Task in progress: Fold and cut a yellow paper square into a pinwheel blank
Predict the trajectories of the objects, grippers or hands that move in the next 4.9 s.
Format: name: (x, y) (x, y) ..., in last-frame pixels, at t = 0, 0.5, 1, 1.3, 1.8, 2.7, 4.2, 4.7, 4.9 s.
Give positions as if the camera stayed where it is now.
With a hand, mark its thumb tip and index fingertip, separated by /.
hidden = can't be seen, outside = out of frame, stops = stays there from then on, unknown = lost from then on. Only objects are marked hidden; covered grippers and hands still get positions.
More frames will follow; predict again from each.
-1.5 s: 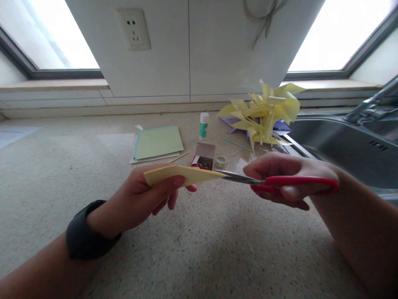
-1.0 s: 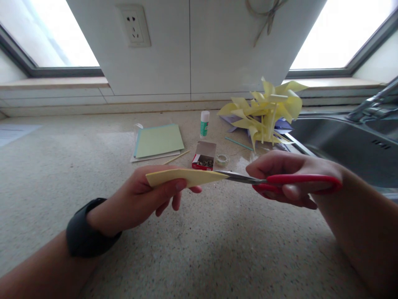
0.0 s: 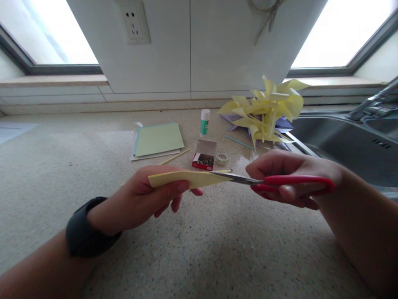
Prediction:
yellow paper square: (188, 179) (191, 184) (192, 184) (197, 191) (195, 187) (202, 198) (205, 198) stops
red-handled scissors: (272, 182) (273, 187) (271, 186) (269, 192) (267, 189) (263, 199) (259, 199) (257, 200) (255, 199)
left hand: (186, 184)/(201, 191) (192, 190)/(206, 198) (192, 191)/(204, 200) (197, 196)/(208, 205) (185, 191)/(210, 172) (190, 198)/(217, 185) (191, 201)/(219, 179) (194, 203)/(223, 182) (193, 201)/(222, 180)
right hand: (282, 194)/(276, 196) (291, 207)/(275, 200) (287, 203)/(274, 198) (292, 212)/(272, 201) (280, 210)/(270, 199) (283, 224)/(266, 205) (271, 221)/(263, 205) (270, 223)/(262, 205) (265, 225)/(261, 206)

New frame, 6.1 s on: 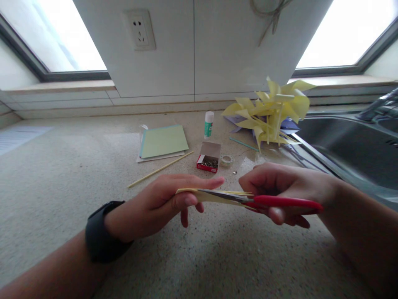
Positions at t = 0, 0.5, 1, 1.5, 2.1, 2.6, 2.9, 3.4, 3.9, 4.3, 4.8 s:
yellow paper square: (211, 198) (207, 185) (195, 169) (199, 186) (204, 225) outside hidden hidden hidden hidden hidden
red-handled scissors: (260, 201) (267, 200) (244, 162) (263, 175) (267, 186) (290, 203) hidden hidden hidden hidden hidden
left hand: (197, 200)/(226, 179) (194, 195)/(219, 172) (195, 188)/(215, 163) (195, 194)/(201, 186) (198, 212)/(199, 218) outside unknown
right hand: (270, 230)/(264, 209) (283, 225)/(274, 202) (243, 170)/(256, 169) (269, 178)/(278, 183) (278, 190)/(279, 199) (297, 212)/(288, 206) unknown

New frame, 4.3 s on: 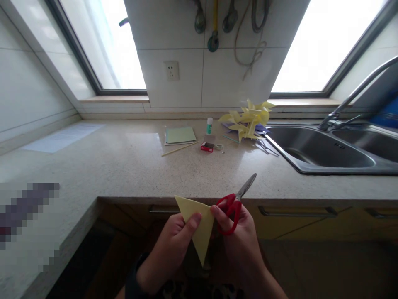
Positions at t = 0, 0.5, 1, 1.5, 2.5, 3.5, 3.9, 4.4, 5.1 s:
yellow paper square: (199, 224) (199, 224) (198, 223) (197, 213) (187, 200) stops
red-handled scissors: (234, 202) (235, 201) (234, 200) (235, 191) (212, 207) (211, 206) (211, 205) (210, 205) (214, 202)
left hand: (202, 214)/(210, 227) (200, 215)/(209, 226) (202, 214)/(210, 224) (199, 201)/(204, 214) (194, 194)/(198, 211) (194, 193)/(197, 214) stops
right hand: (213, 209)/(218, 211) (213, 208)/(219, 209) (214, 208)/(218, 210) (215, 196)/(222, 200) (206, 215)/(221, 223) (205, 214)/(220, 222) (205, 212)/(219, 221) (205, 212)/(219, 222) (207, 209)/(220, 220)

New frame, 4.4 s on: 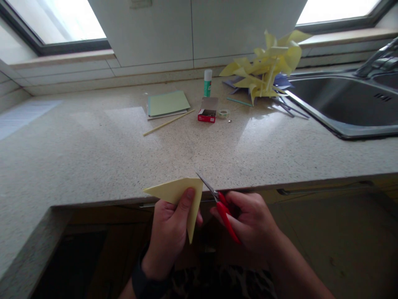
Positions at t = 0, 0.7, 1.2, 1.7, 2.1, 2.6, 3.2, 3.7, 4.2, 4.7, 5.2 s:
yellow paper square: (183, 196) (183, 195) (183, 206) (176, 218) (177, 225) (206, 271) (200, 280) (205, 287) (201, 291) (226, 282) (221, 255)
red-handled scissors: (221, 204) (226, 201) (297, 175) (278, 147) (276, 145) (281, 145) stops
left hand: (194, 187)/(199, 220) (193, 188)/(198, 215) (187, 206)/(192, 200) (177, 235)/(174, 190) (170, 245)/(180, 192) (199, 258)/(228, 248) (184, 237)/(236, 262) (184, 242)/(237, 260) (177, 245)/(234, 261) (196, 250)/(217, 239) (205, 254)/(215, 260)
right hand: (211, 211)/(233, 221) (215, 207)/(235, 220) (282, 180)/(288, 183) (289, 151)/(287, 148) (292, 144)/(289, 147) (236, 289)/(214, 275) (233, 291)/(215, 279) outside/(218, 285) outside/(219, 290) (254, 259)/(251, 267) (242, 246)/(239, 244)

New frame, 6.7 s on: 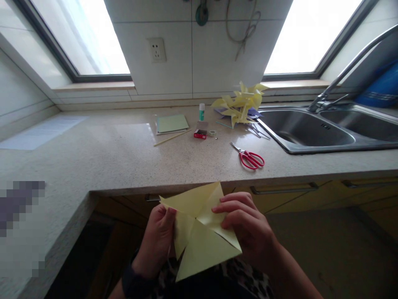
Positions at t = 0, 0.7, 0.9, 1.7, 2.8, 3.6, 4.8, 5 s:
yellow paper square: (198, 226) (194, 175) (193, 174) (195, 166) (196, 166) (199, 159) (186, 152) (184, 151)
left hand: (178, 205)/(183, 216) (187, 159)/(184, 155) (178, 159)/(175, 142) (194, 191)/(198, 172) (183, 188)/(186, 171) (192, 184)/(197, 179) (188, 165)/(189, 165) (186, 164)/(186, 164)
right hand: (224, 229)/(226, 231) (224, 184)/(213, 185) (213, 194)/(204, 183) (190, 193)/(192, 168) (212, 189)/(210, 170) (207, 187)/(200, 173) (191, 170)/(188, 171) (190, 168)/(188, 167)

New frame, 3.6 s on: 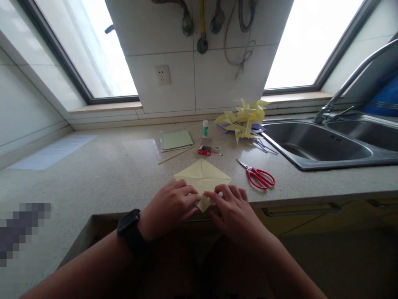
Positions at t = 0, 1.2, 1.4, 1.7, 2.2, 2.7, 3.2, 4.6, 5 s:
yellow paper square: (203, 179) (190, 172) (188, 171) (187, 169) (187, 169) (187, 170) (185, 171) stops
left hand: (197, 208)/(201, 202) (192, 187)/(193, 187) (190, 186)/(190, 184) (190, 185)/(190, 183) (191, 189)/(189, 183) (190, 187)/(188, 182) (190, 189)/(189, 183) (192, 186)/(190, 194) (193, 188)/(189, 198)
right hand: (213, 211)/(205, 194) (196, 192)/(192, 194) (194, 190)/(192, 189) (192, 187)/(192, 187) (190, 185)/(194, 185) (190, 186)/(192, 189) (189, 187)/(187, 187) (190, 182)/(192, 188) (191, 183)/(191, 191)

